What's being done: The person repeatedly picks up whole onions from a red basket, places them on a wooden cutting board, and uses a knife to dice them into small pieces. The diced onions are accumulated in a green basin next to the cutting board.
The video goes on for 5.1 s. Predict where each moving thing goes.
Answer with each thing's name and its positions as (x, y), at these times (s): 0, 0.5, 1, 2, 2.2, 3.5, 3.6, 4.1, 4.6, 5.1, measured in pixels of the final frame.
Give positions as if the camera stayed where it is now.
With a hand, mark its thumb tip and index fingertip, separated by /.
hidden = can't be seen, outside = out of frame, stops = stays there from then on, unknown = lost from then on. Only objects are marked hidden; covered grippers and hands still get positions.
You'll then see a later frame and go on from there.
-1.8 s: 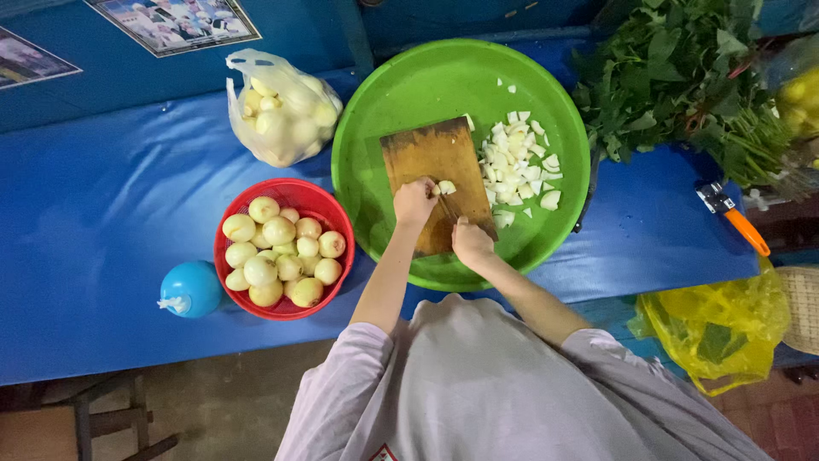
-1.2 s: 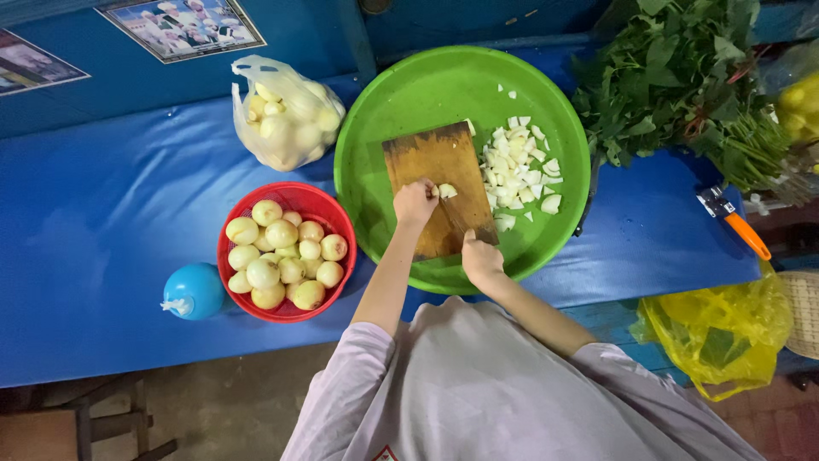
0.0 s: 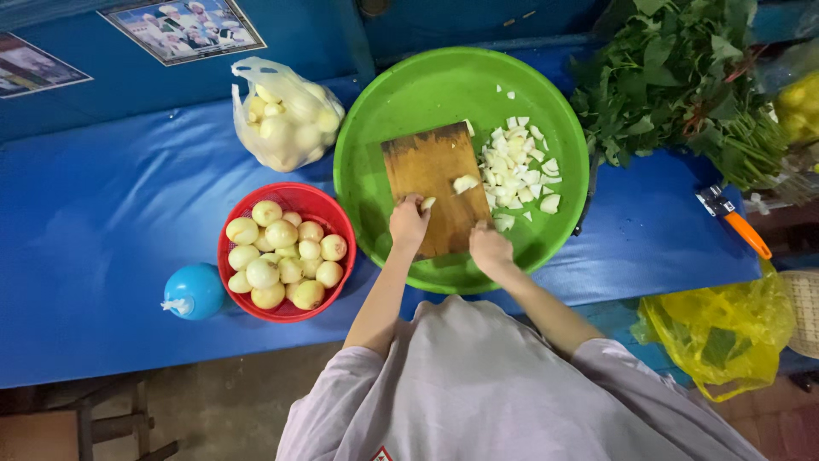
kitchen knife: (475, 215) (480, 213) (463, 215) (456, 212) (462, 223) (454, 216) (455, 215) (463, 229) stops
peeled onion wedge: (427, 202) (442, 194) stops
left hand: (428, 210)/(421, 201) (439, 200)/(436, 192) (441, 196)/(440, 191) (442, 198)/(438, 194) (443, 199)/(437, 195) (439, 196)/(435, 196) (438, 196)/(435, 193) (437, 194)/(434, 192) (416, 203)/(416, 183) (343, 252)/(341, 235)
right hand: (474, 231)/(483, 232) (478, 223)/(486, 225) (467, 229)/(475, 232) (461, 233)/(467, 231) (467, 246)/(475, 243) (466, 234)/(469, 231) (462, 235)/(467, 229) (470, 251)/(478, 250) (469, 247)/(477, 243) (464, 241)/(472, 240)

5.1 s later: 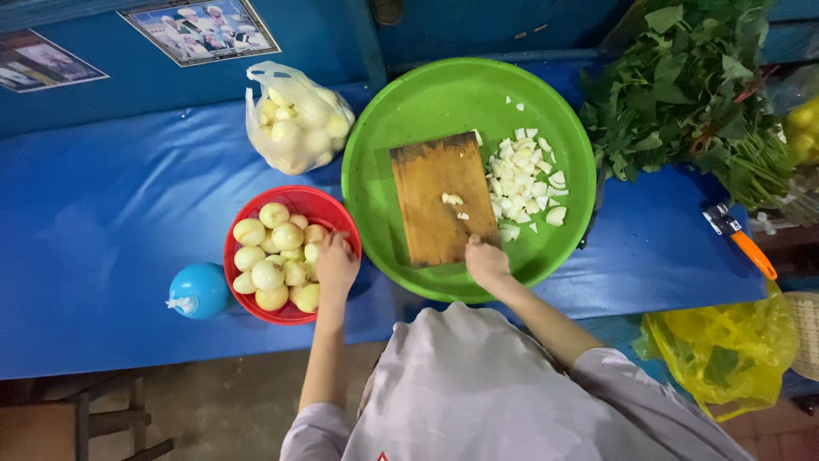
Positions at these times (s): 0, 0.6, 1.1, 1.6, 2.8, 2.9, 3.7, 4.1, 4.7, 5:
kitchen knife: (466, 229) (475, 231) (498, 235) (461, 212) (484, 210) (483, 211) (476, 209) (473, 210) (466, 211) (464, 212)
peeled onion: (338, 246) (336, 247) (340, 243) (343, 214) (452, 189) (452, 190) (448, 202) (442, 212) (446, 203) (446, 202)
left hand: (348, 254)/(347, 237) (341, 245)/(340, 240) (340, 251)/(333, 237) (359, 225)/(330, 201) (464, 198)/(442, 177) (465, 198)/(440, 179) (458, 217)/(441, 200) (447, 226)/(436, 199) (454, 212)/(438, 185) (453, 206)/(441, 191)
right hand: (469, 247)/(476, 246) (473, 248)/(484, 243) (499, 256)/(507, 250) (466, 231)/(473, 219) (486, 223)/(494, 218) (486, 223)/(493, 218) (480, 227)/(486, 221) (479, 228)/(485, 221) (474, 230)/(479, 222) (474, 230)/(478, 224)

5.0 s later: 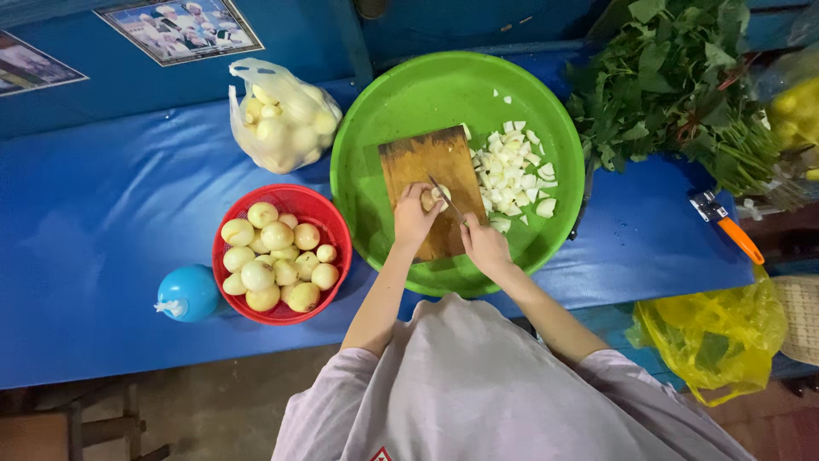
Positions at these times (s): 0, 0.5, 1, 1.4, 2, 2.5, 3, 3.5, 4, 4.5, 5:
kitchen knife: (453, 209) (456, 209) (454, 207) (450, 203) (474, 207) (458, 213) (458, 212) (459, 212) (453, 204) (449, 197) (451, 208)
right hand: (463, 226)/(468, 221) (466, 228)/(472, 223) (473, 230)/(473, 223) (465, 221)/(466, 216) (476, 220)/(485, 220) (461, 227)/(469, 228) (463, 227)/(470, 227) (463, 229)/(470, 229) (454, 219)/(461, 220) (450, 213)/(457, 214) (450, 225)/(459, 222)

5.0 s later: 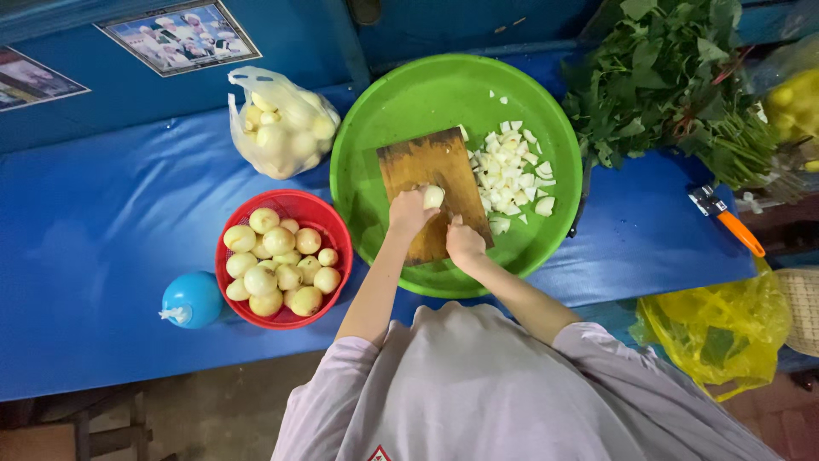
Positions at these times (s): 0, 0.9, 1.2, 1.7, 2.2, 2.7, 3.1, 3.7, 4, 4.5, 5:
kitchen knife: (450, 209) (448, 211) (458, 226) (477, 192) (473, 200) (479, 201) (471, 204) (467, 205) (456, 204) stops
peeled onion: (431, 197) (431, 195) (426, 194) (437, 205) (446, 214) (446, 214) (446, 214) (439, 193) stops
trimmed onion end: hidden (445, 191) (445, 191) (445, 191) (445, 191) (429, 187) (404, 192) (362, 200) stops
left hand: (438, 213)/(427, 184) (436, 212)/(425, 185) (435, 205)/(419, 180) (448, 218)/(427, 192) (437, 183)/(440, 174) (432, 188)/(428, 182) (389, 178)/(384, 173) (445, 204)/(431, 182) stops
right hand: (450, 226)/(458, 223) (456, 233)/(457, 225) (464, 246)/(469, 244) (470, 209)/(485, 200) (464, 218)/(478, 213) (472, 222)/(484, 215) (466, 222)/(478, 213) (467, 223)/(474, 215) (460, 222)/(467, 215) stops

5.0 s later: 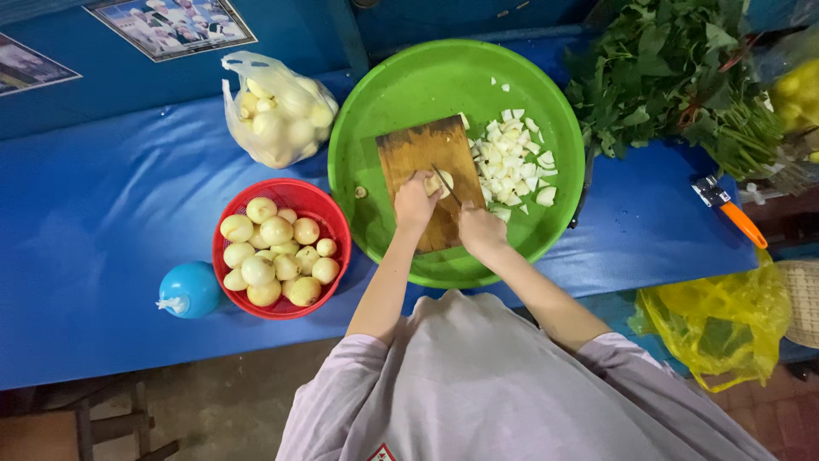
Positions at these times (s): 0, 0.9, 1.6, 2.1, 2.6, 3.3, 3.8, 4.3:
left hand: (440, 193)/(430, 177) (441, 193)/(430, 178) (441, 194)/(431, 179) (440, 196)/(430, 180) (440, 194)/(431, 179) (450, 197)/(430, 162) (455, 210)/(431, 172) (441, 188)/(452, 182)

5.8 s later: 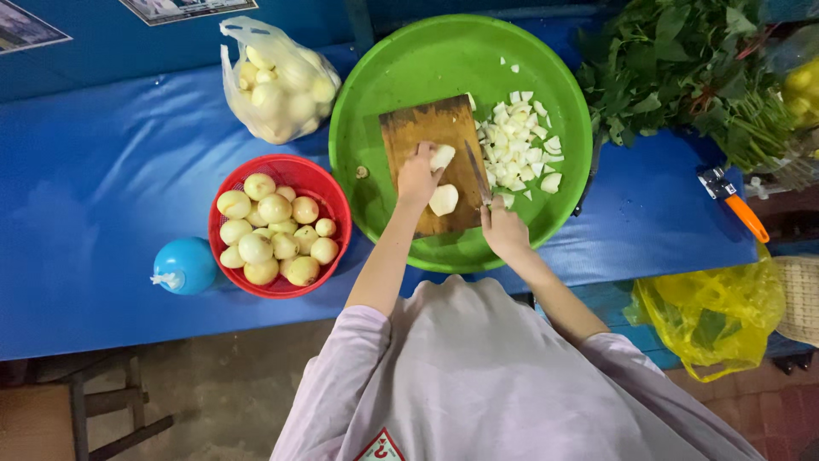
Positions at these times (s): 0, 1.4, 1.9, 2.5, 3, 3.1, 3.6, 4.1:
kitchen knife: (482, 188) (470, 187) (468, 184) (465, 188) (465, 189) (470, 197) (487, 220) (470, 198)
peeled onion half: (443, 200) (443, 200) (443, 200) (443, 200) (443, 200) (443, 200) (445, 204) (420, 165)
left hand: (442, 170)/(432, 149) (450, 180)/(447, 155) (452, 180)/(448, 155) (453, 183)/(448, 162) (452, 181)/(448, 160) (454, 181)/(449, 159) (455, 215)/(436, 184) (430, 180)/(408, 151)
right hand: (483, 208)/(497, 202) (473, 204)/(481, 204) (473, 205)/(480, 203) (473, 208)/(475, 194) (472, 208)/(476, 203) (477, 220)/(482, 214) (495, 241)/(502, 240) (476, 220)/(485, 218)

